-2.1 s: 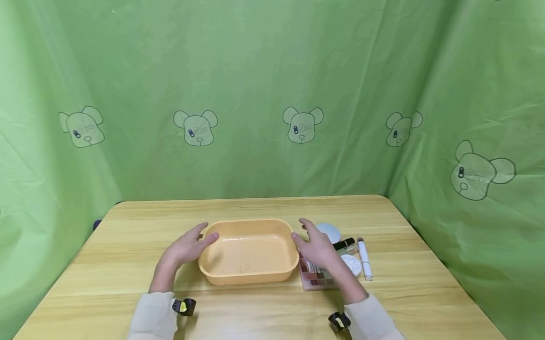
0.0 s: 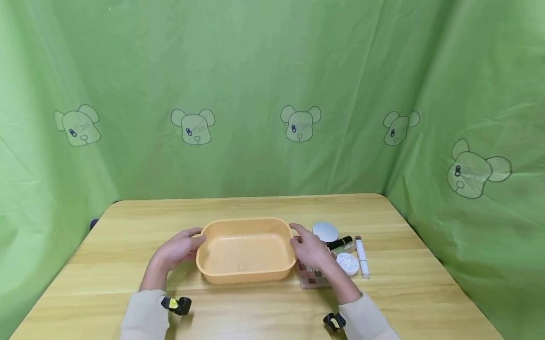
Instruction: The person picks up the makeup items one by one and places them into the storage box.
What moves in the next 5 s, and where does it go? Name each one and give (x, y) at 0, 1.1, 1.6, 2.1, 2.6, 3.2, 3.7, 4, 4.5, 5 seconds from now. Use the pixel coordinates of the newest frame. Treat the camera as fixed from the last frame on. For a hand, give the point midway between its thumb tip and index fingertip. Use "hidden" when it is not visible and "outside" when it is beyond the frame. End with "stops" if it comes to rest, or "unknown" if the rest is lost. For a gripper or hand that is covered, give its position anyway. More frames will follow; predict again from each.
right hand: (303, 230) (303, 230) (303, 231) (310, 226) (319, 233) (326, 249) (325, 256) stops

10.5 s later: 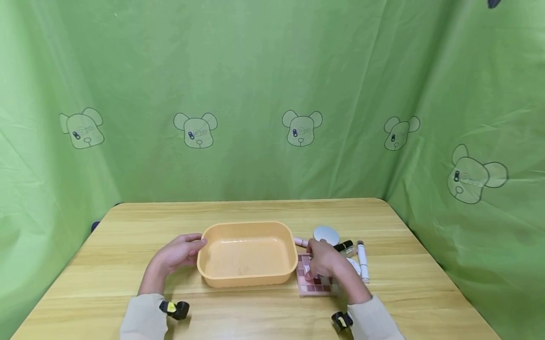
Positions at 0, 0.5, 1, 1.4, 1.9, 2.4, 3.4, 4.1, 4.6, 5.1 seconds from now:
pink eyeshadow palette: (318, 275) (318, 274) (319, 274) (319, 271) (321, 266) (321, 263) (317, 258) (317, 256) (317, 245) (322, 228)
right hand: (320, 264) (321, 264) (321, 262) (325, 256) (329, 250) (332, 243) (333, 242) (334, 240) (338, 230) (346, 216)

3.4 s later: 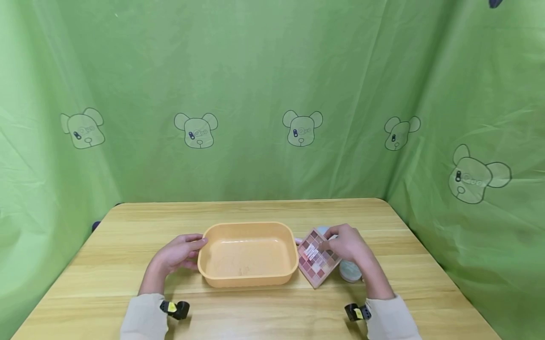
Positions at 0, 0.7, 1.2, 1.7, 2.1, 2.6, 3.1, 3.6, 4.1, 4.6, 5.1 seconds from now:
pink eyeshadow palette: (318, 259) (318, 256) (318, 246) (323, 229) (320, 227) (307, 231) (293, 236) (282, 241) (272, 246) (261, 247) (252, 249)
right hand: (334, 243) (334, 240) (338, 231) (346, 217) (344, 216) (330, 220) (315, 224) (302, 229) (292, 232) (280, 234) (273, 237)

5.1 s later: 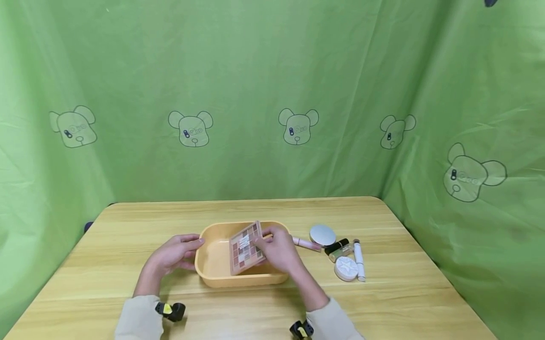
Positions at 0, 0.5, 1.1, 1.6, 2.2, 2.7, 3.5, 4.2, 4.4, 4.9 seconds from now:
pink eyeshadow palette: (248, 248) (241, 250) (238, 251) (236, 252) (230, 254) (228, 256) (226, 256) (227, 258) stops
right hand: (269, 236) (262, 239) (258, 240) (263, 239) (260, 244) (258, 245) (257, 248) (255, 254) (254, 253) (254, 248)

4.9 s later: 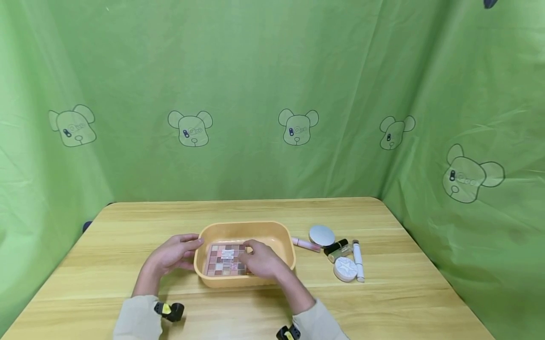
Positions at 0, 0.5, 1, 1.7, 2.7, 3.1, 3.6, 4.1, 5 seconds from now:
right hand: (254, 248) (255, 247) (256, 246) (264, 239) (276, 232) (283, 228) (294, 224) (299, 221) (298, 216)

